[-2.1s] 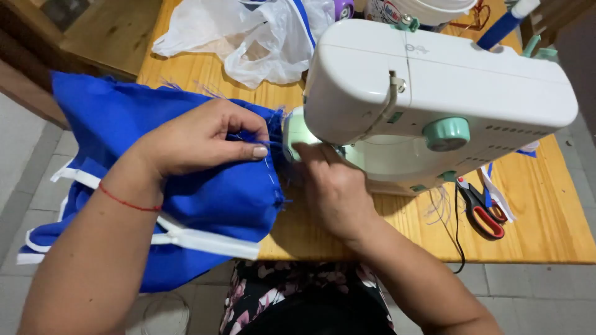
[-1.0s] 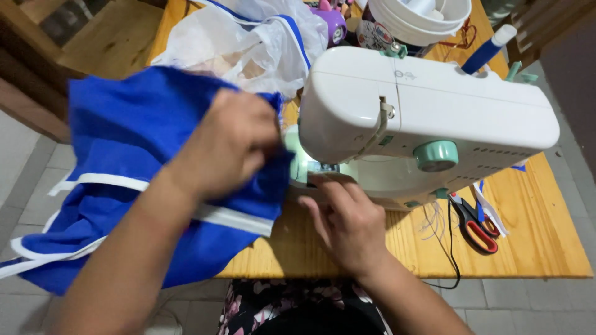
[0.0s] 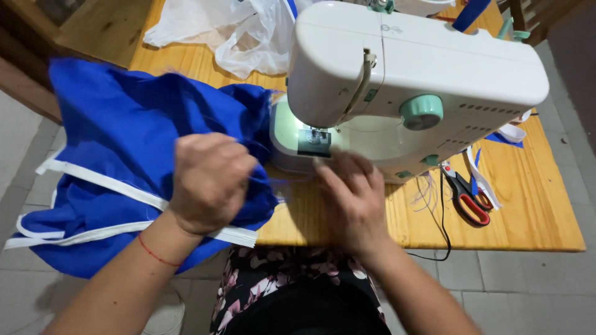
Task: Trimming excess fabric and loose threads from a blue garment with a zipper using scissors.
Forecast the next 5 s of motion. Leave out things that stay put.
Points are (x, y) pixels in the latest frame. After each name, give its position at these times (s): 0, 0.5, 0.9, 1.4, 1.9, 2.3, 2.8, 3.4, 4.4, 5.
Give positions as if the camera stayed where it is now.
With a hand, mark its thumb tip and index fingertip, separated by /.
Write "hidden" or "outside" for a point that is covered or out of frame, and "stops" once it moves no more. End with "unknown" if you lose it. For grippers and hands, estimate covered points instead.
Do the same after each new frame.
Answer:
blue garment with white zipper: (144, 163) (148, 159) (187, 173) (239, 213) (286, 196) (257, 209) (256, 208) (260, 210) (255, 206) (255, 206)
black and red scissors: (462, 192) (462, 192) (462, 192) (462, 192) (462, 192) (458, 181) (473, 191) (459, 224) (380, 194) (376, 191)
left hand: (250, 164)/(256, 163) (277, 153)/(283, 150) (271, 125)/(260, 102) (308, 153)/(298, 150) (314, 155)/(312, 143) (316, 146)/(321, 139) (325, 158)/(321, 145) (329, 167)/(314, 166) (328, 171)/(329, 168) (333, 170)/(332, 164)
right hand: (325, 182)/(319, 161) (319, 152)/(326, 115) (326, 156)/(325, 156) (354, 155)/(352, 163) (491, 190)/(496, 192) (463, 194)/(484, 207) (482, 216)/(503, 223) (461, 268)/(468, 222) (394, 223)/(404, 202) (387, 221)/(398, 196)

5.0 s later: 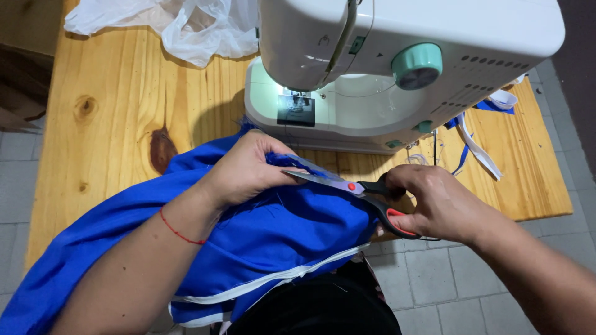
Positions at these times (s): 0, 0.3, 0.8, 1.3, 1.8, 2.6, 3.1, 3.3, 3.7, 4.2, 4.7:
blue garment with white zipper: (228, 237) (225, 237) (223, 239) (221, 240) (224, 241) (224, 249) (247, 264) (256, 250) (269, 250) (273, 247) (270, 252)
black and red scissors: (363, 191) (367, 189) (358, 189) (367, 189) (353, 186) (348, 162) (339, 158) (336, 154) (322, 160) (365, 189) (363, 206)
left hand: (315, 182)/(313, 175) (311, 179)/(312, 170) (316, 184)/(315, 177) (300, 174)/(305, 166) (302, 185)/(305, 178) (271, 174)/(267, 161) (284, 215)/(282, 195) (260, 172)/(267, 171) (295, 192)/(281, 189) (292, 188)/(287, 184) (299, 187)/(299, 183)
right hand: (378, 224)/(387, 194) (385, 218)/(391, 197) (371, 221)/(381, 192) (381, 218)/(390, 201) (365, 216)/(378, 195) (327, 201)/(345, 193) (328, 202)/(344, 193) (327, 200)/(342, 194) (320, 198)/(331, 193) (367, 223)/(386, 211) (368, 249)/(378, 209)

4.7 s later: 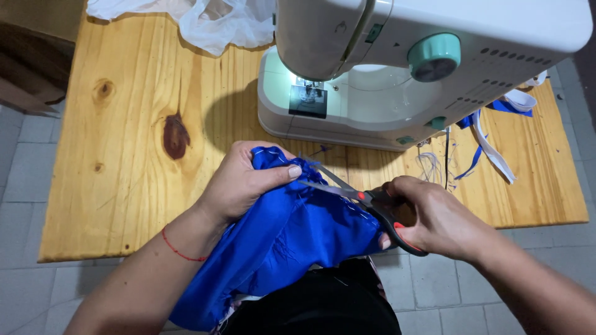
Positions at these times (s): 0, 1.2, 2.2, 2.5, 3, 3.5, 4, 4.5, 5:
blue garment with white zipper: (275, 237) (279, 238) (277, 239) (277, 241) (277, 242) (281, 245) (277, 256) (272, 306) (271, 295)
black and red scissors: (369, 200) (352, 189) (359, 192) (356, 191) (355, 190) (349, 189) (348, 162) (402, 181) (402, 163)
left hand: (306, 175)/(306, 171) (306, 178)/(303, 177) (300, 174)/(302, 172) (307, 181)/(309, 175) (307, 188)/(308, 184) (310, 190)/(308, 185) (321, 195)/(321, 188) (260, 247)/(269, 235) (314, 238)/(307, 200)
right hand: (372, 243)/(384, 203) (366, 218)/(375, 204) (366, 217)/(381, 210) (364, 222)/(380, 208) (367, 219)/(382, 206) (359, 221)/(378, 203) (323, 217)/(328, 185) (352, 278)/(353, 251) (373, 217)/(377, 202)

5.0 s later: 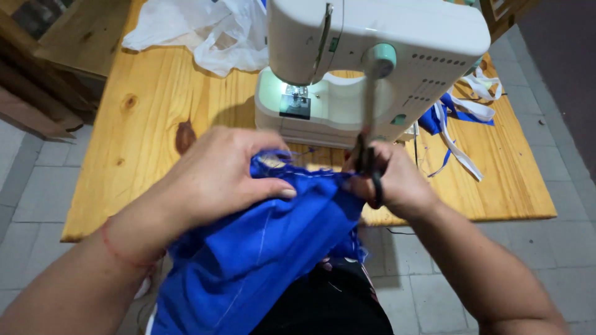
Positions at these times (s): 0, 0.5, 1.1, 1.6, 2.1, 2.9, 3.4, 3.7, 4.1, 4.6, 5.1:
blue garment with white zipper: (261, 247) (278, 235) (280, 227) (281, 225) (280, 228) (280, 231) stops
black and red scissors: (366, 141) (344, 158) (352, 187) (351, 191) (356, 191) (349, 191) (352, 194) (346, 191) (352, 194) (344, 193) (341, 192)
left hand: (295, 192)/(290, 165) (312, 185)/(302, 178) (313, 182)/(308, 176) (313, 182)/(303, 181) (309, 185)/(305, 178) (308, 185)/(305, 177) (300, 183)/(296, 176) (305, 182)/(300, 177) (296, 180)/(294, 173) (296, 188)/(294, 184) (298, 188)/(296, 185)
right hand: (345, 186)/(349, 176) (324, 194)/(333, 185) (364, 217)/(368, 187) (364, 215)/(370, 194) (366, 212)/(379, 201) (363, 210)/(369, 195) (364, 215)/(372, 202) (358, 214)/(366, 198) (363, 214)/(375, 202) (355, 215)/(365, 201) (353, 213)/(364, 199)

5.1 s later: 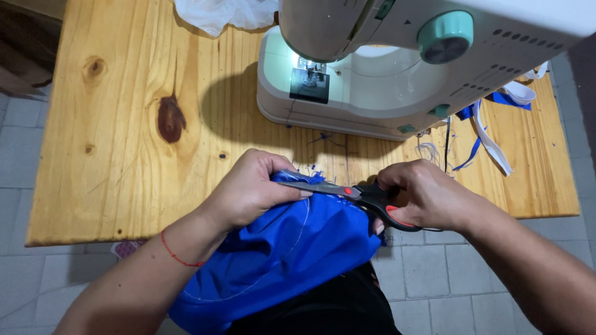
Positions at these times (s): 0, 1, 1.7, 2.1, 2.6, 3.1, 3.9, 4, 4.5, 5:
blue garment with white zipper: (284, 251) (270, 269) (312, 301) (281, 251) (289, 253) (287, 255) stops
black and red scissors: (358, 194) (364, 208) (420, 190) (384, 199) (380, 200) (376, 198) (370, 197) stops
left hand: (311, 196)/(308, 191) (281, 215)/(305, 208) (322, 180)/(315, 172) (321, 192)/(318, 181) (333, 198)/(329, 196) (329, 188)/(324, 189) (326, 196)/(322, 195) (328, 197)/(321, 196) (314, 191)/(315, 184) (315, 195)/(318, 191)
right hand: (371, 220)/(383, 203) (372, 244)/(393, 224) (420, 243)/(439, 218) (386, 229)/(410, 222) (386, 231)/(403, 213) (381, 237)/(396, 204) (382, 229)/(394, 212) (380, 232)/(397, 208) (382, 226)/(395, 211) (388, 223)/(394, 207)

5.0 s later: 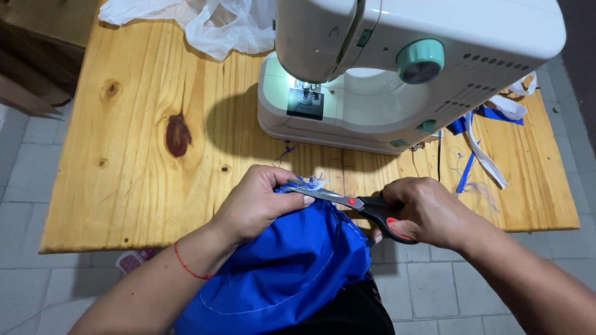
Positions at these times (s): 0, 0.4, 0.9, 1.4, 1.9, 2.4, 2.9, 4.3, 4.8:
blue garment with white zipper: (282, 264) (283, 264) (288, 265) (282, 302) (299, 324) (286, 263) (297, 257) stops
black and red scissors: (360, 204) (358, 202) (359, 179) (401, 191) (494, 193) (405, 181) (387, 176) (379, 213) (378, 215)
left hand: (309, 204)/(312, 200) (316, 205)/(317, 199) (324, 204)/(322, 199) (285, 238)/(302, 247) (280, 307)/(282, 298) (298, 195)/(310, 182) (329, 211)/(326, 200) (337, 209)/(328, 205) (334, 208)/(327, 206)
right hand: (381, 232)/(387, 217) (379, 228)/(386, 212) (342, 230)/(343, 196) (356, 267)/(358, 253) (419, 254)/(424, 239) (367, 215)/(375, 204) (355, 205)/(363, 197) (390, 252)/(404, 221) (388, 244)/(399, 227)

